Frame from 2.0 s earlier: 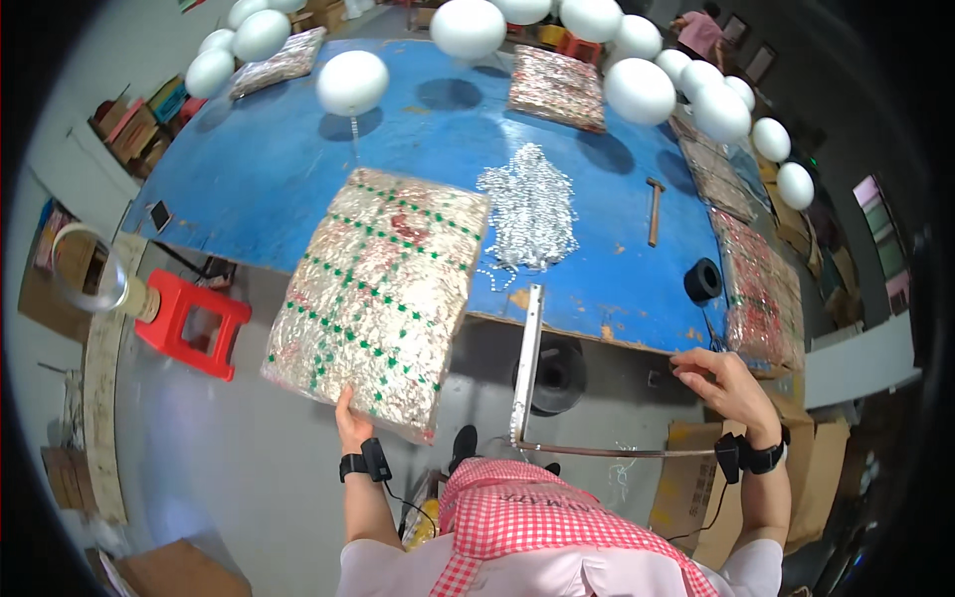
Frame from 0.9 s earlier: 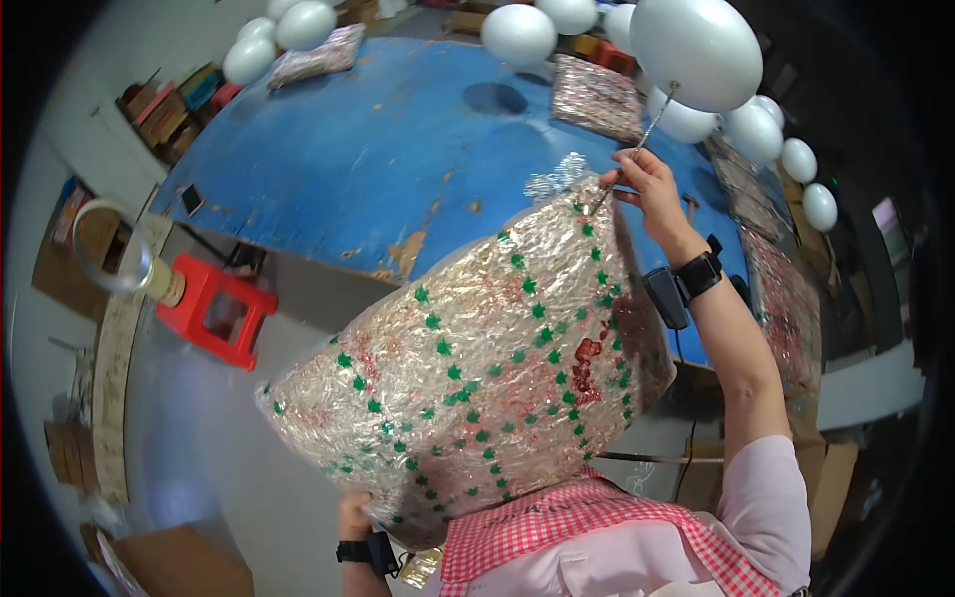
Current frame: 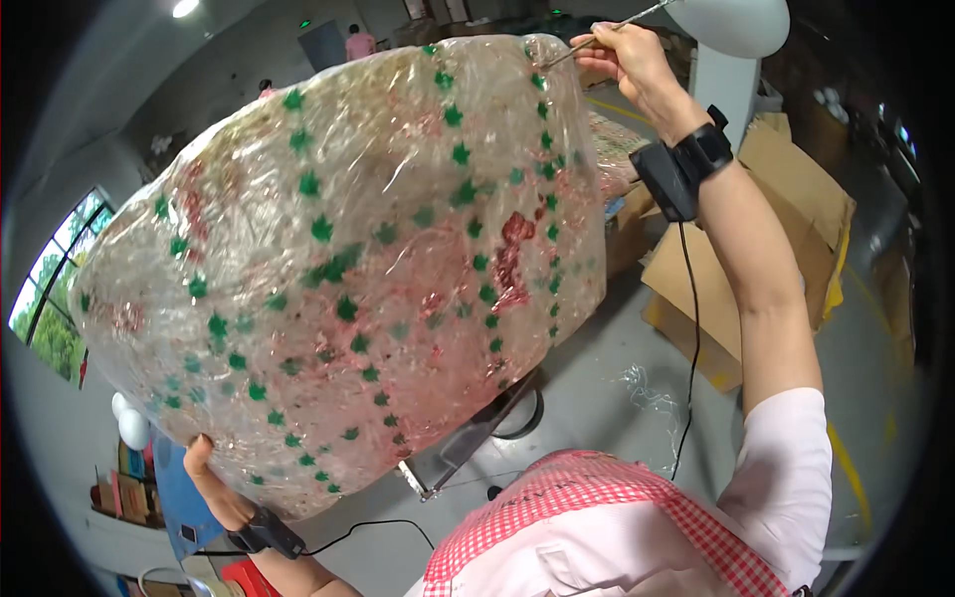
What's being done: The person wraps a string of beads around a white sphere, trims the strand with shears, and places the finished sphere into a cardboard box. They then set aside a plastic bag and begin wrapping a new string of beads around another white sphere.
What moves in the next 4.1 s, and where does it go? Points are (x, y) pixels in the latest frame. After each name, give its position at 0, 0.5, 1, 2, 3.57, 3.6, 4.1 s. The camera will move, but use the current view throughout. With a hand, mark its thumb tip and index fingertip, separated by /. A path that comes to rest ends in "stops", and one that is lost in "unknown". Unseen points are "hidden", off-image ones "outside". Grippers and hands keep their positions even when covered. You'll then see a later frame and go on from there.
white sphere on a stick: (731, 21) (807, 64) hidden hidden hidden (886, 158) (697, 49)
plastic bag with green stars: (358, 269) (412, 287) (420, 263) (446, 274) (391, 194) (391, 187) (454, 134)
left hand: (202, 443)/(203, 400) (223, 339)/(253, 318) (252, 265)/(290, 249) (275, 260)/(313, 244) (304, 201)/(323, 202) (310, 195)/(329, 195) (437, 158)/(446, 160)
right hand: (594, 27)/(583, 34) (710, 96)/(701, 103) (787, 177)/(785, 186) (838, 202)/(831, 200) (861, 371)/(860, 348) (845, 371)/(843, 350) (636, 240)/(626, 252)

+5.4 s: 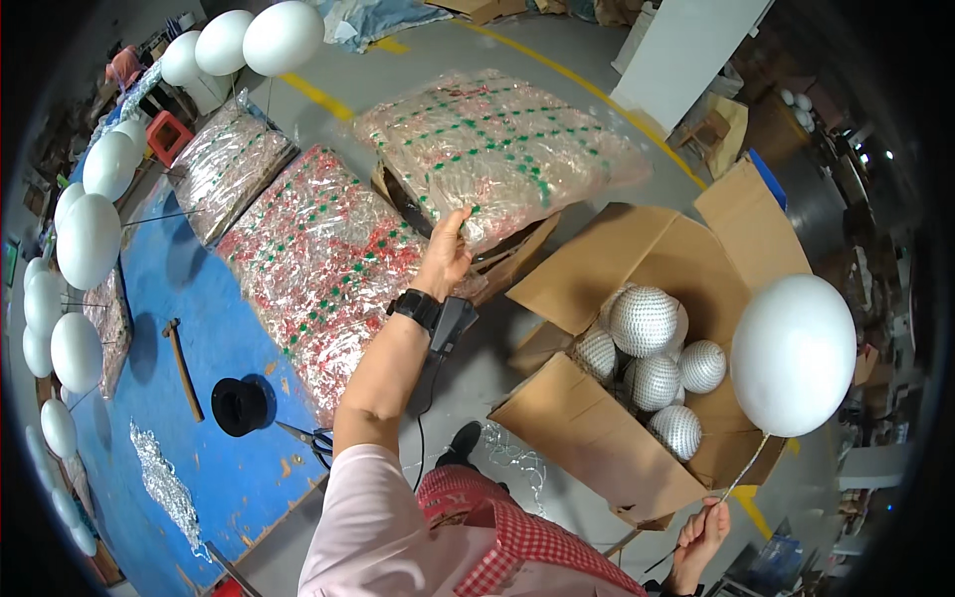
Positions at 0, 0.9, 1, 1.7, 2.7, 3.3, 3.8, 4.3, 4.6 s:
white sphere on a stick: (794, 355) (768, 326) (768, 322) (747, 318) (769, 364) (778, 383) (836, 512) outside outside
plastic bag with green stars: (495, 152) (460, 159) (460, 159) (460, 159) hidden hidden hidden hidden hidden
plastic bag with red and green pattern: (316, 269) (349, 271) (346, 271) (342, 274) (483, 145) (479, 146) (441, 146) stops
left hand: (467, 209)/(468, 212) (308, 343)/(313, 361) (307, 344)/(312, 362) (302, 347)/(310, 344) (427, 184)/(433, 187) (469, 264)/(466, 265) (601, 559)/(604, 545) outside outside
right hand: (721, 505)/(707, 504) (711, 489)/(697, 487) (711, 488)/(697, 487) (702, 484)/(688, 486) (700, 510)/(693, 511) (706, 524)/(695, 518) (716, 588)/(711, 583) outside outside

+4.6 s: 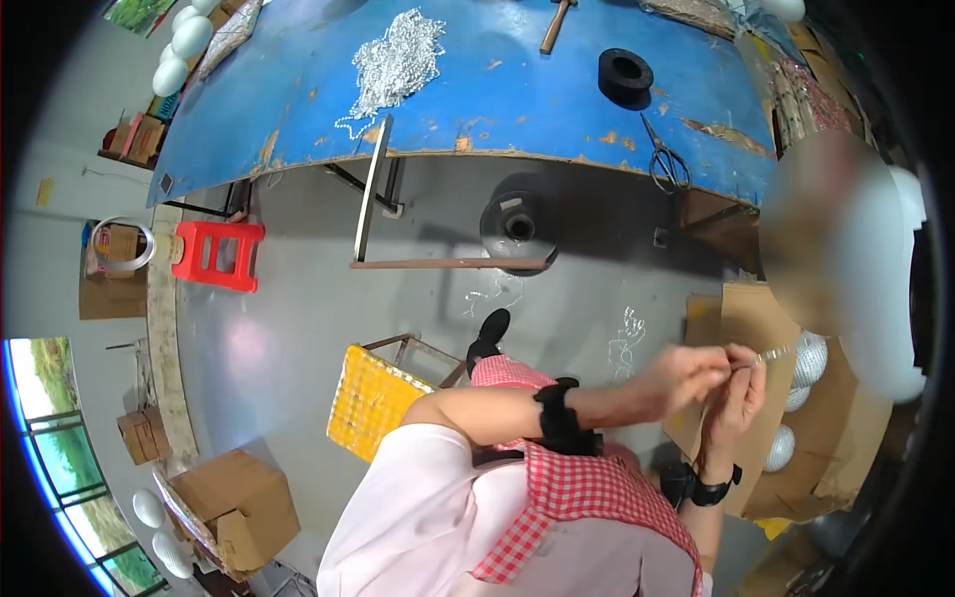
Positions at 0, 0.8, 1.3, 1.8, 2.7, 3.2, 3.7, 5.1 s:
white sphere on a stick: (880, 291) (629, 10) (734, 220) (750, 395) (571, 566) (563, 561) outside (664, 509)
string of silver beads: hidden hidden (555, 525) (555, 525) (471, 538) (501, 521) outside outside
left hand: (719, 380)/(729, 371) (517, 161)/(528, 161) (650, 275)/(658, 276) (587, 407)/(592, 402) (389, 500)/(399, 499) (381, 484)/(391, 483) (467, 518)/(466, 517) (484, 470)/(479, 470)
right hand: (742, 370)/(736, 355) (580, 429)/(577, 428) (541, 465)/(537, 465) (540, 457)/(538, 453) (523, 409)/(532, 406) (576, 456)/(575, 449) (448, 541)/(448, 531) (493, 503)/(496, 499)

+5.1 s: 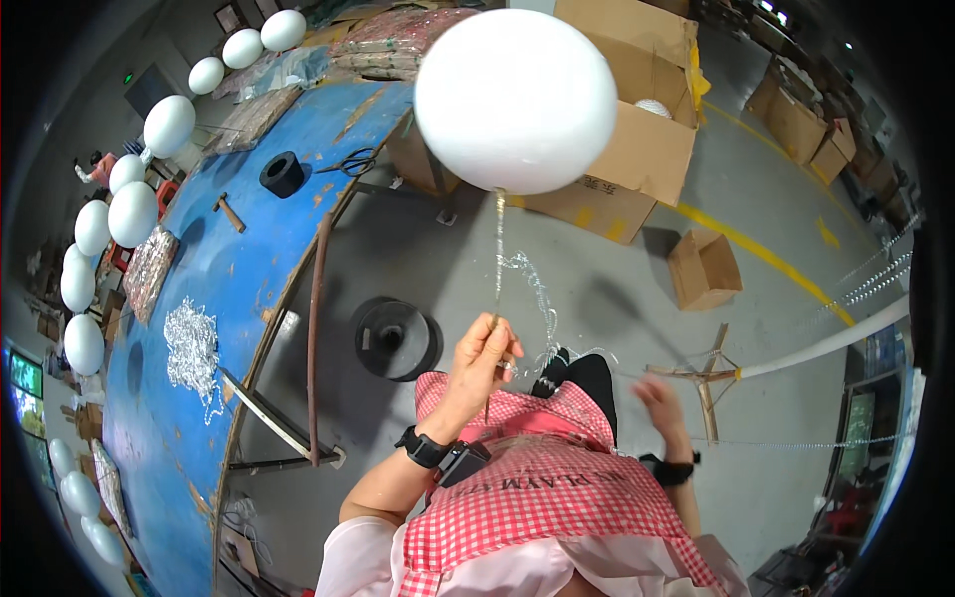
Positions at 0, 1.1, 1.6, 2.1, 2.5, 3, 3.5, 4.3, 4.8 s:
white sphere on a stick: (515, 101) (543, 129) (539, 151) (539, 152) (510, 174) (531, 201) (536, 204) (545, 206) (552, 187)
string of silver beads: (515, 369) (586, 338) (640, 360) (635, 328) (570, 350) (536, 343) (511, 332) (533, 332) (578, 296)
left hand: (502, 325)/(511, 339) (517, 347)/(525, 359) (503, 347)/(505, 318) (510, 329)/(516, 319) (500, 316)/(507, 305) (524, 323)/(534, 314) (531, 336)/(540, 330) (544, 337)/(543, 340) (532, 296)/(538, 292)
right hand: (638, 393)/(636, 391) (568, 400)/(564, 358) (559, 381)/(550, 383) (608, 349)/(598, 354) (586, 351)/(576, 353) (564, 331)/(557, 335) (559, 316)/(551, 325) (550, 341)/(550, 343) (577, 304)/(574, 308)

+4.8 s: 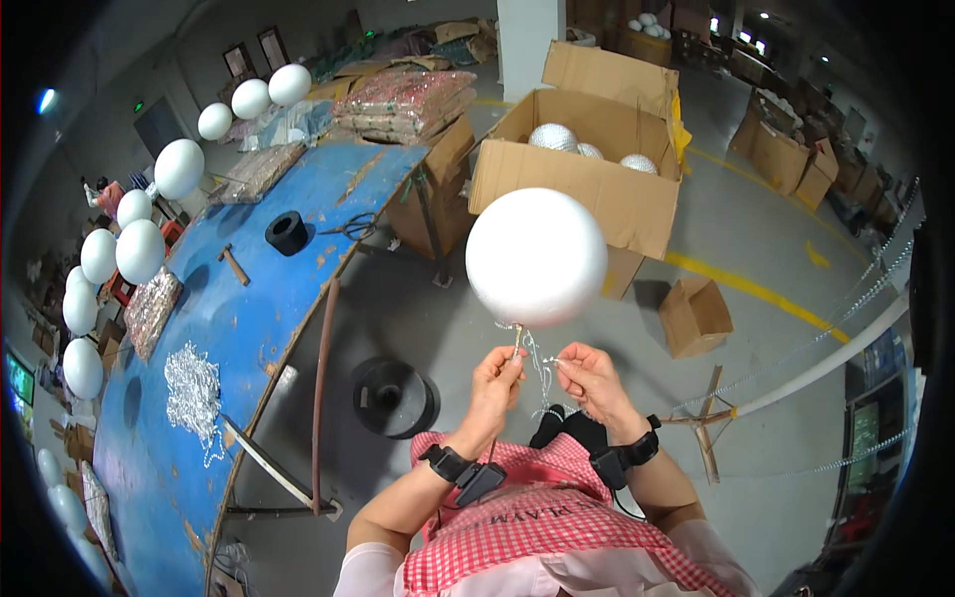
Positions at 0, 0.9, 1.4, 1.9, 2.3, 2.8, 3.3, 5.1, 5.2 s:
white sphere on a stick: (536, 257) (548, 269) (545, 269) (542, 267) (546, 271) (543, 267) (533, 266) (515, 242) (515, 242)
string of silver beads: (551, 361) (544, 342) (542, 342) (541, 344) (543, 345) (543, 343) (534, 344) (517, 327) (517, 327)
left hand: (520, 357)/(525, 354) (534, 365)/(542, 362) (535, 363)/(541, 363) (533, 364)/(533, 360) (534, 366)/(535, 363) (530, 366)/(535, 365) (524, 365)/(529, 365) (504, 322)/(508, 344) (503, 322)/(508, 344)
right hand: (561, 363)/(559, 366) (547, 343)/(546, 346) (548, 341)/(547, 349) (546, 345)/(547, 351) (548, 346)/(552, 347) (550, 342)/(550, 347) (540, 348)/(547, 356) (522, 328)/(529, 337) (522, 329)/(528, 337)

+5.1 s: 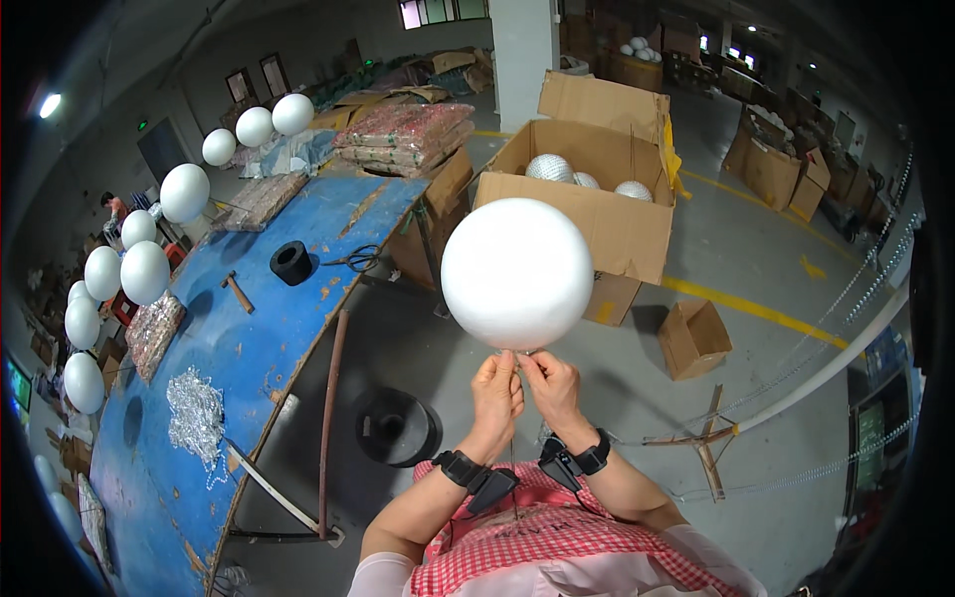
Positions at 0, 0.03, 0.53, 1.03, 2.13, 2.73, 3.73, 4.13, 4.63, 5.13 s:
white sphere on a stick: (516, 275) (516, 275) (512, 272) (516, 251) (504, 279) (506, 288) (510, 302) (513, 300) (517, 308) (517, 317)
string of silver beads: (519, 355) (519, 355) (517, 356) (526, 350) (513, 359) (513, 362) (515, 369) (516, 368) (514, 374) (514, 383)
left hand: (507, 351)/(511, 372) (506, 351)/(512, 372) (500, 351)/(509, 370) (509, 336)/(527, 348) (493, 354)/(509, 367) (500, 357)/(517, 374) (496, 364)/(514, 384) (505, 366)/(520, 383) (501, 374)/(520, 385) (503, 383)/(516, 398)
right hand: (524, 356)/(531, 364) (524, 357)/(530, 364) (526, 357)/(537, 368) (529, 334)/(531, 337) (521, 356)/(527, 362) (520, 361)/(529, 368) (527, 369)/(542, 383) (523, 368)/(536, 384) (523, 372)/(541, 386) (523, 381)/(539, 391)

